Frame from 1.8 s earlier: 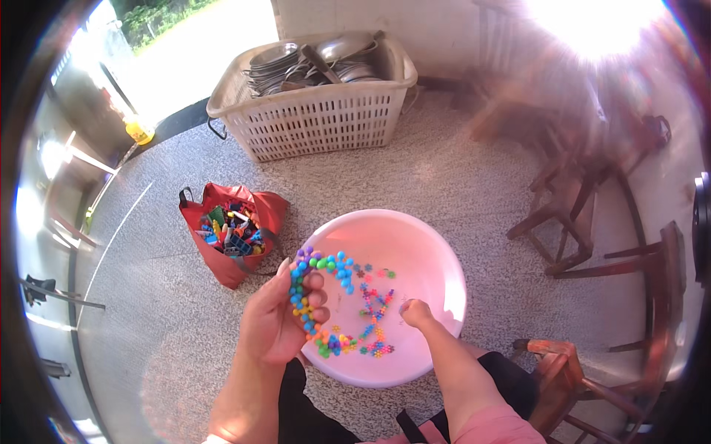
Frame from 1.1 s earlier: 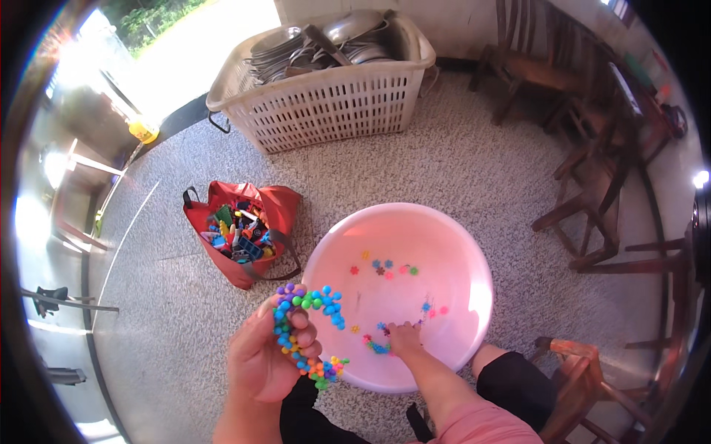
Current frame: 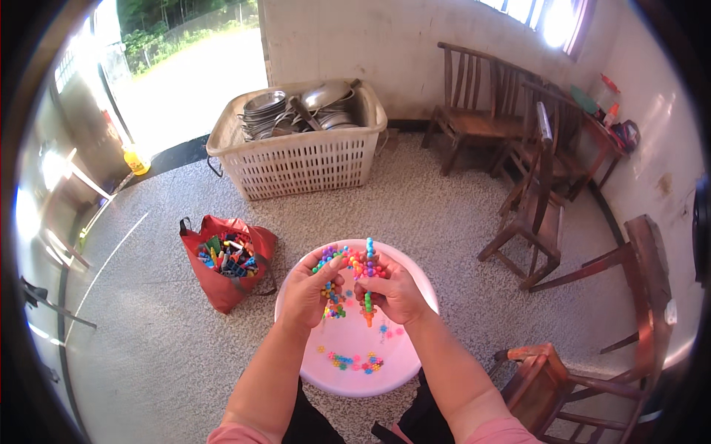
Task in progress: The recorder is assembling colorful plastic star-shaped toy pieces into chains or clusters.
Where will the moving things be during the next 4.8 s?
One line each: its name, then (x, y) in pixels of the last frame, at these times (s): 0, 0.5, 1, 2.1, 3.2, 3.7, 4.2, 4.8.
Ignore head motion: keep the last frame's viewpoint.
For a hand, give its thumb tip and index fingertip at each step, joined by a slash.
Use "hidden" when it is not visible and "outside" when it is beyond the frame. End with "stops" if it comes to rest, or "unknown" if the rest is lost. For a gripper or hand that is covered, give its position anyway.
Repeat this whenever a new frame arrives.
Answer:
short multicolored chain of star pieces: (331, 283) (353, 284) (357, 265) (344, 266) (356, 276) (358, 275) (360, 265) (360, 270)
long multicolored chain of star pieces: (369, 277) (401, 291) (396, 282) (386, 292) (405, 291) (408, 291) (402, 289) (391, 288)
left hand: (334, 260)/(338, 250) (353, 266)/(358, 254) (366, 260)/(360, 242) (353, 266)/(349, 246) (343, 269)/(352, 256) (342, 268)/(357, 260) (354, 279)/(362, 269) (363, 285)/(370, 272)
right hand: (366, 277)/(360, 257) (404, 267)/(393, 266) (395, 278)/(387, 274) (375, 304)/(370, 281) (408, 285)/(390, 263) (406, 294)/(392, 267) (393, 307)/(387, 272) (381, 305)/(379, 279)

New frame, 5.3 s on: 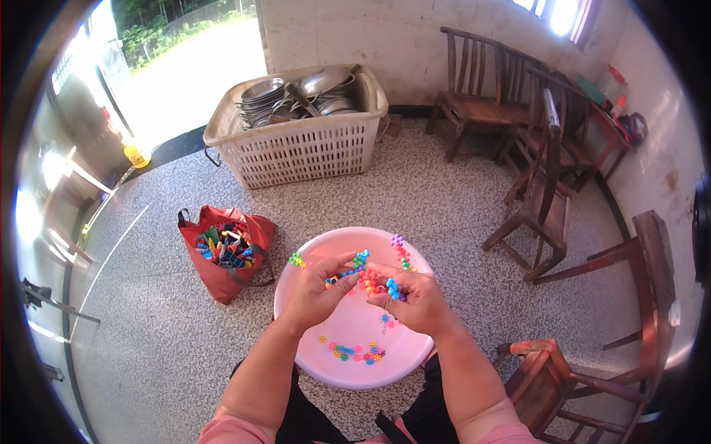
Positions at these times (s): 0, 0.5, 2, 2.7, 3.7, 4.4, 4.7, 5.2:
short multicolored chain of star pieces: (351, 266) (354, 263) (346, 261) (352, 266) (333, 298) (343, 330) (348, 320) (342, 309)
long multicolored chain of star pieces: (384, 282) (385, 284) (376, 288) (372, 293) (381, 292) (380, 285) (381, 282) (373, 286)
left hand: (358, 277)/(355, 253) (359, 279)/(356, 257) (346, 274)/(347, 258) (346, 282)/(349, 268) (359, 302)/(359, 291) (366, 301)/(369, 273) (368, 286)/(369, 266) (345, 271)/(353, 258)
right hand: (373, 299)/(374, 267) (374, 303)/(374, 270) (374, 298)/(368, 271) (371, 298)/(363, 277) (391, 261)/(371, 266) (387, 269)/(384, 277) (380, 275)/(375, 275) (392, 277)/(380, 262)

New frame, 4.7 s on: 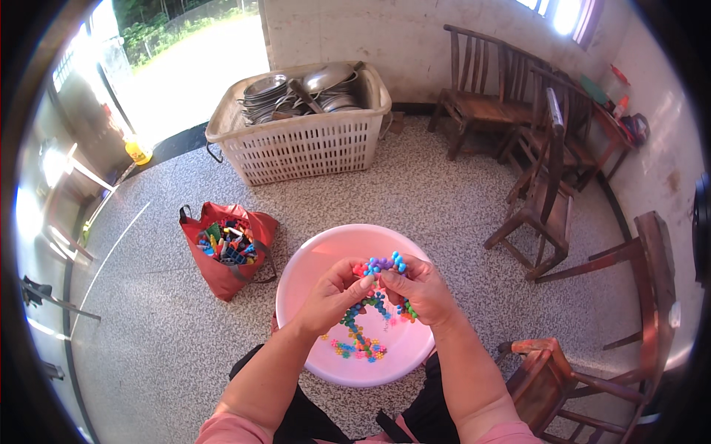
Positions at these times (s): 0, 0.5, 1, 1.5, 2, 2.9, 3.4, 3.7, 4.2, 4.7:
short multicolored chain of star pieces: (351, 317) (345, 307) (338, 287) (335, 288) (336, 286) (286, 293) (285, 295) (288, 296) (325, 318) (341, 313)
long multicolored chain of star pieces: (384, 280) (376, 284) (372, 279) (373, 285) (372, 281) (370, 283) (369, 282) (369, 283) (368, 276) (386, 296)
left hand: (372, 283)/(373, 263) (349, 268)/(356, 255) (367, 290)/(368, 272) (364, 294)/(365, 277) (362, 292)/(364, 276) (365, 291)/(360, 277) (362, 289)/(359, 277) (362, 291)/(359, 278) (361, 281)/(362, 279) (355, 259)/(360, 270)
right hand: (384, 273)/(379, 272) (396, 274)/(384, 259) (391, 288)/(383, 269) (390, 300)/(384, 278) (388, 293)/(388, 269) (385, 292)/(380, 272) (385, 294)/(380, 276) (384, 294)/(379, 276) (382, 283)/(379, 265) (406, 244)/(388, 247)

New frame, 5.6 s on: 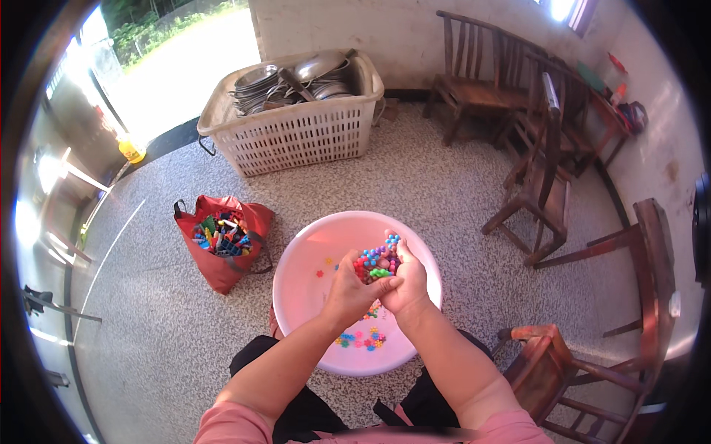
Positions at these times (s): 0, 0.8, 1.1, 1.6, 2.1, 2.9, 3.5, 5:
short multicolored chain of star pieces: (367, 277) (343, 296) (339, 290) (343, 298) (348, 300) stops
long multicolored chain of star pieces: (378, 261) (350, 249) (340, 244) (353, 259) (346, 254) (342, 252) (345, 259) (360, 262)
left hand: (400, 279)/(381, 262) (367, 256)/(363, 251) (352, 251)/(352, 248) (367, 266)/(366, 263) (359, 258)/(362, 259) (356, 260)/(361, 251) (359, 265)/(360, 263) (355, 257)/(361, 261)
right hand: (401, 241)/(384, 233) (374, 254)/(367, 252) (374, 257)/(369, 257) (380, 256)/(370, 255) (368, 266)/(363, 263) (381, 252)/(375, 254) (382, 258)/(375, 258) (381, 256)/(373, 252)

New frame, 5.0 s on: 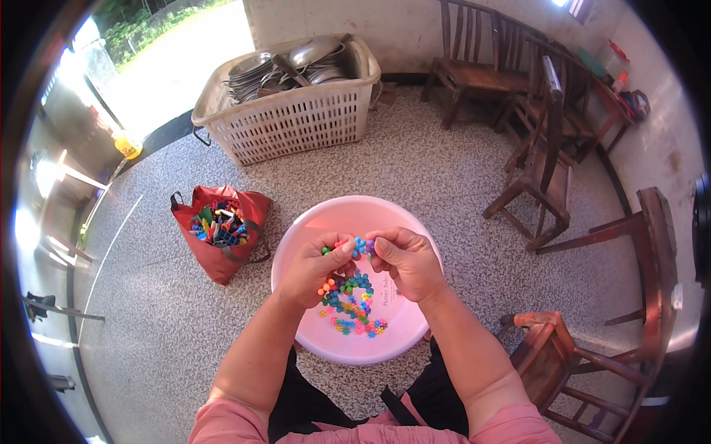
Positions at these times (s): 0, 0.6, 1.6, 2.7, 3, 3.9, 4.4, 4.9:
short multicolored chain of star pieces: (347, 290) (345, 289) (348, 289) (346, 287) (342, 284) (344, 320) stops
left hand: (350, 243)/(357, 247) (344, 233)/(352, 241) (346, 238)/(350, 244) (345, 241)/(349, 247) (342, 237)/(352, 241) (355, 251)/(359, 249) (355, 262)/(354, 257) (321, 253)/(321, 237)
right hand: (378, 242)/(370, 237) (369, 245)/(366, 243) (363, 248)/(360, 246) (362, 252)/(364, 248) (369, 243)/(366, 239) (367, 255)/(365, 242) (376, 244)/(366, 240) (367, 305)/(363, 298)

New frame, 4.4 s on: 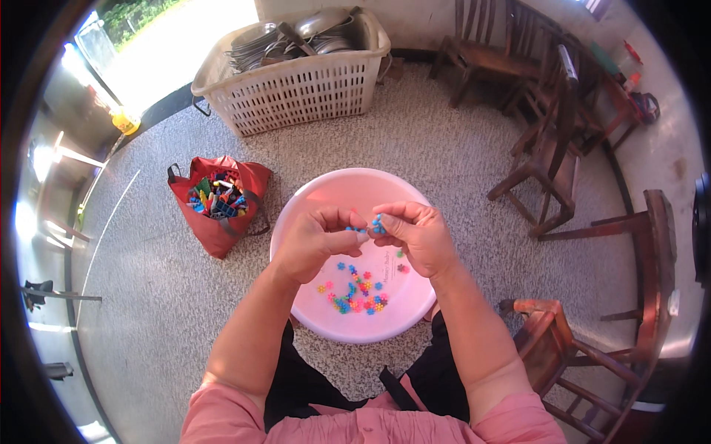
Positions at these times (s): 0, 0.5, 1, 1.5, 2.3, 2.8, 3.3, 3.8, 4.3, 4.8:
short multicolored chain of star pieces: (349, 297) (349, 297) (346, 295) (324, 240) (336, 229) (369, 234) (371, 234) (365, 227) stops
left hand: (363, 235)/(362, 230) (327, 224)/(327, 208) (278, 250)/(271, 248) (290, 235)/(292, 223) (333, 221)/(348, 216) (351, 225)/(358, 223) (351, 231)/(356, 224) (342, 217)/(350, 206) (338, 214)/(347, 214) (345, 218)/(353, 223)
right hand: (385, 216)/(375, 212) (368, 281)/(364, 274) (353, 313)/(345, 312) (345, 247)/(337, 236) (387, 198)/(367, 198) (389, 212)/(375, 212) (374, 226)/(371, 220) (374, 220)/(367, 207) (373, 222)/(365, 214) (366, 229)/(359, 222)

